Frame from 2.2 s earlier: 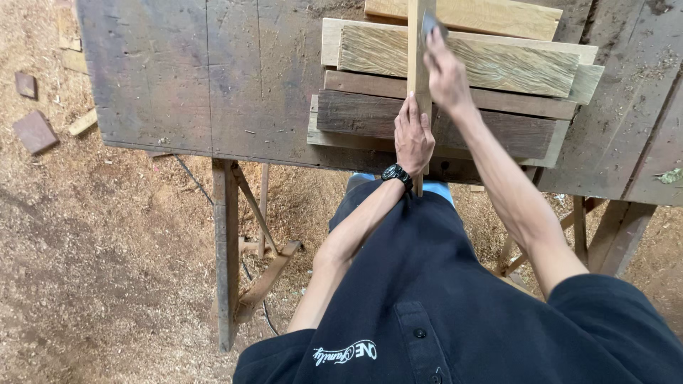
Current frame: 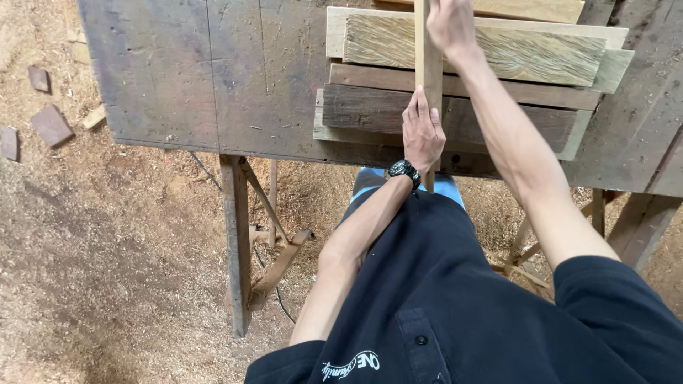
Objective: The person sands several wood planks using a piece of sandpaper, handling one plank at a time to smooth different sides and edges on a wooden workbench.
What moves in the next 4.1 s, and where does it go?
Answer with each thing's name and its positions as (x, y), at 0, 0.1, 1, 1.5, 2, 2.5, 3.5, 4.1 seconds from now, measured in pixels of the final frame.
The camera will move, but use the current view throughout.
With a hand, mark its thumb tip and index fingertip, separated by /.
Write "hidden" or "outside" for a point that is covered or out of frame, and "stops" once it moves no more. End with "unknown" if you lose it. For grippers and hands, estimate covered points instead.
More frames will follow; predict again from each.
dark brown piece of sandpaper: hidden hidden outside (448, 46) (445, 71) (450, 34) (432, 58) (434, 18)
left hand: (435, 111)/(418, 86) (434, 109)/(418, 85) (443, 106)/(426, 82) (442, 108)/(428, 84) (441, 108)/(426, 84) (439, 109)/(426, 85) (424, 100)/(412, 76) (422, 103)/(411, 80)
right hand: outside outside (446, 6)/outside (446, 72)/(450, 45) (451, 100)/(448, 79) (441, 54)/(440, 34) (442, 86)/(431, 61) (428, 39)/(422, 18)

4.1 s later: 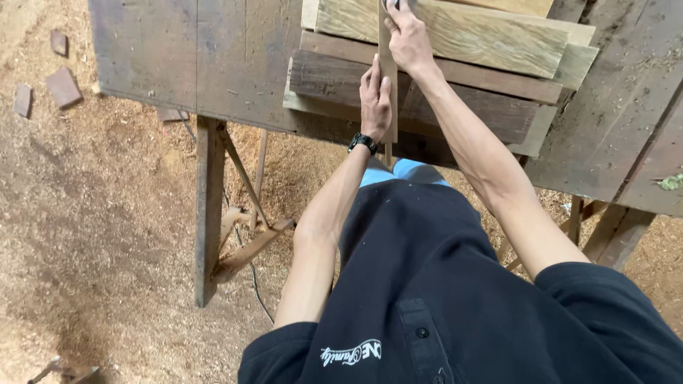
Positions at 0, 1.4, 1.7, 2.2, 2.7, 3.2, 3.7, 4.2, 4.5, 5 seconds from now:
dark brown piece of sandpaper: (397, 3) (406, 67) (417, 2) (407, 37) (406, 46) outside outside (406, 10) outside (401, 53)
left hand: (385, 83)/(375, 60) (395, 88)/(387, 66) (395, 90)/(388, 67) (396, 89)/(388, 64) (397, 91)/(391, 66) (393, 85)/(385, 60) (389, 82)/(381, 57) (388, 86)/(381, 64) (391, 85)/(385, 64) (391, 91)/(385, 69)
right hand: (391, 22)/(387, 3) (403, 93)/(406, 71) (404, 22)/(405, 2) (395, 61)/(396, 41) (392, 70)/(394, 51) (400, 8)/outside outside (387, 31)/(392, 9) (401, 11)/(398, 7) (385, 70)/(389, 52)

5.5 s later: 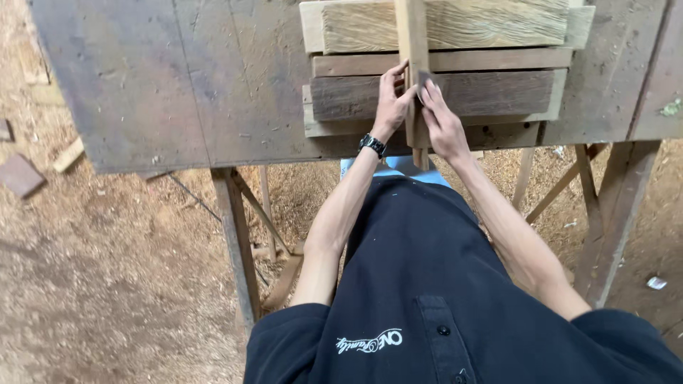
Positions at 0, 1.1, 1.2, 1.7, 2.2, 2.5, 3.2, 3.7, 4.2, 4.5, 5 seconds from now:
narrow light wooden plank with tenon ends: (415, 55) (405, 56) (403, 59) (405, 74) (411, 85) (410, 93) (406, 85) (403, 69) (400, 52) (403, 46) (404, 41)
dark brown piece of sandpaper: (425, 85) (424, 49) (418, 27) (420, 121) (427, 140) (423, 119) (417, 139) (416, 128) (413, 94) (416, 81) (424, 83)
left hand: (416, 86)/(404, 62) (406, 81)/(397, 63) (403, 81)/(393, 64) (401, 84)/(391, 65) (399, 80)/(389, 66) (397, 81)/(390, 70) (397, 86)/(389, 70) (396, 83)/(390, 66) (396, 78)/(391, 61) (399, 76)/(393, 59) (403, 79)/(396, 62)
right hand: (426, 111)/(424, 90) (422, 68)/(423, 43) (420, 46)/(422, 24) (424, 139)/(424, 120) (427, 149)/(424, 132) (421, 129)/(420, 112) (416, 158)/(416, 140) (417, 144)/(418, 124) (414, 114)/(415, 93) (415, 101)/(423, 75) (416, 103)/(415, 84)

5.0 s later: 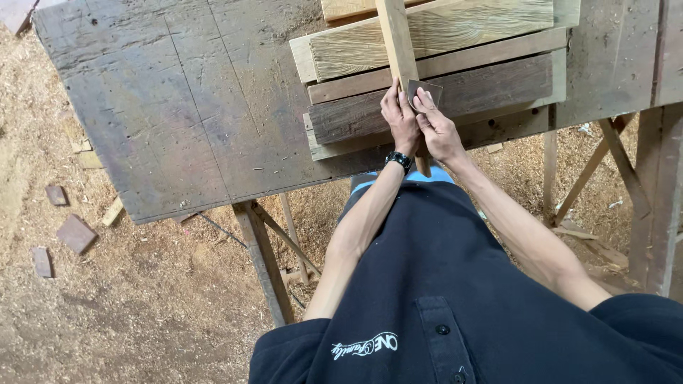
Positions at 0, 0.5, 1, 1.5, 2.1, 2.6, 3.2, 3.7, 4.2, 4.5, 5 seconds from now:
narrow light wooden plank with tenon ends: (401, 59) (401, 60) (403, 56) (409, 58) (412, 52) (407, 52) (401, 39) (417, 60) (411, 67) (417, 59) (405, 54)
dark brown piece of sandpaper: (425, 95) (413, 20) (414, 34) (416, 3) outside (417, 33) outside (444, 126) (417, 43) (441, 107) (410, 9)
left hand: (405, 94)/(397, 79) (404, 91)/(397, 76) (408, 88)/(398, 73) (411, 87)/(401, 72) (414, 85)/(402, 70) (414, 81)/(402, 66) (408, 76)/(396, 63) (416, 88)/(406, 73) (411, 88)/(403, 72) (415, 85)/(407, 69) (409, 81)/(401, 66)
right hand: (419, 115)/(417, 96) (402, 41)/(397, 18) (408, 56)/(402, 38) (414, 27)/(405, 5) (410, 13)/outside (417, 58)/(410, 38) outside (449, 145)/(445, 126) (417, 54)/(413, 35) (443, 133)/(438, 115) (398, 22)/(396, 9)

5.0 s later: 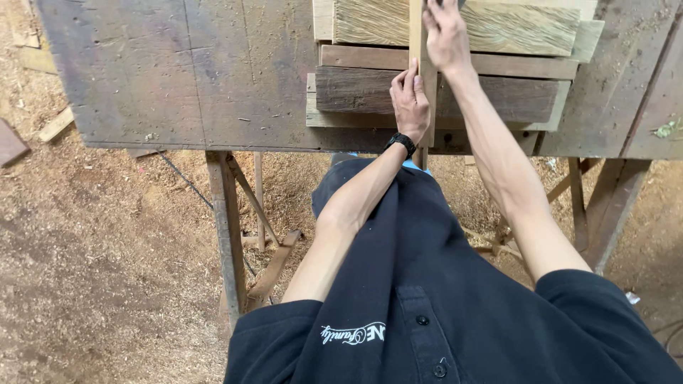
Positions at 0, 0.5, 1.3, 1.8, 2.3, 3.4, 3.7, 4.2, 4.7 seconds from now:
narrow light wooden plank with tenon ends: (422, 49) (426, 51) (420, 50) (419, 44) (425, 48) (426, 47) (432, 57) (436, 71) (437, 83)
dark brown piece of sandpaper: (442, 3) (440, 81) (439, 65) (438, 54) hidden hidden (447, 75) (452, 78) (444, 119)
right hand: (426, 12)/outside (436, 106)/(435, 88) (434, 4)/(428, 4) (432, 82)/(430, 63) outside outside (445, 102)/(441, 81) (446, 92)/(451, 74) (441, 137)/(444, 120)

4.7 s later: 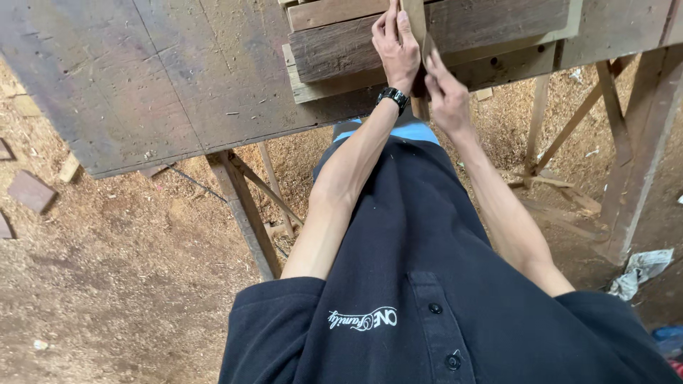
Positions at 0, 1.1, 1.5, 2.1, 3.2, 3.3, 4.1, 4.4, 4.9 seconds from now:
narrow light wooden plank with tenon ends: (414, 15) (410, 6) outside outside outside outside (416, 5) stops
dark brown piece of sandpaper: (429, 52) (427, 44) (430, 61) (429, 33) (438, 63) (441, 81) (437, 86) (438, 85) (436, 78)
right hand: (430, 74)/(430, 54) (424, 71)/(424, 50) (426, 87)/(425, 68) (426, 64)/(428, 41) (442, 68)/(429, 63) (441, 77)/(429, 78) (439, 77)/(426, 74) (442, 73)/(426, 72) (444, 66)/(427, 66)

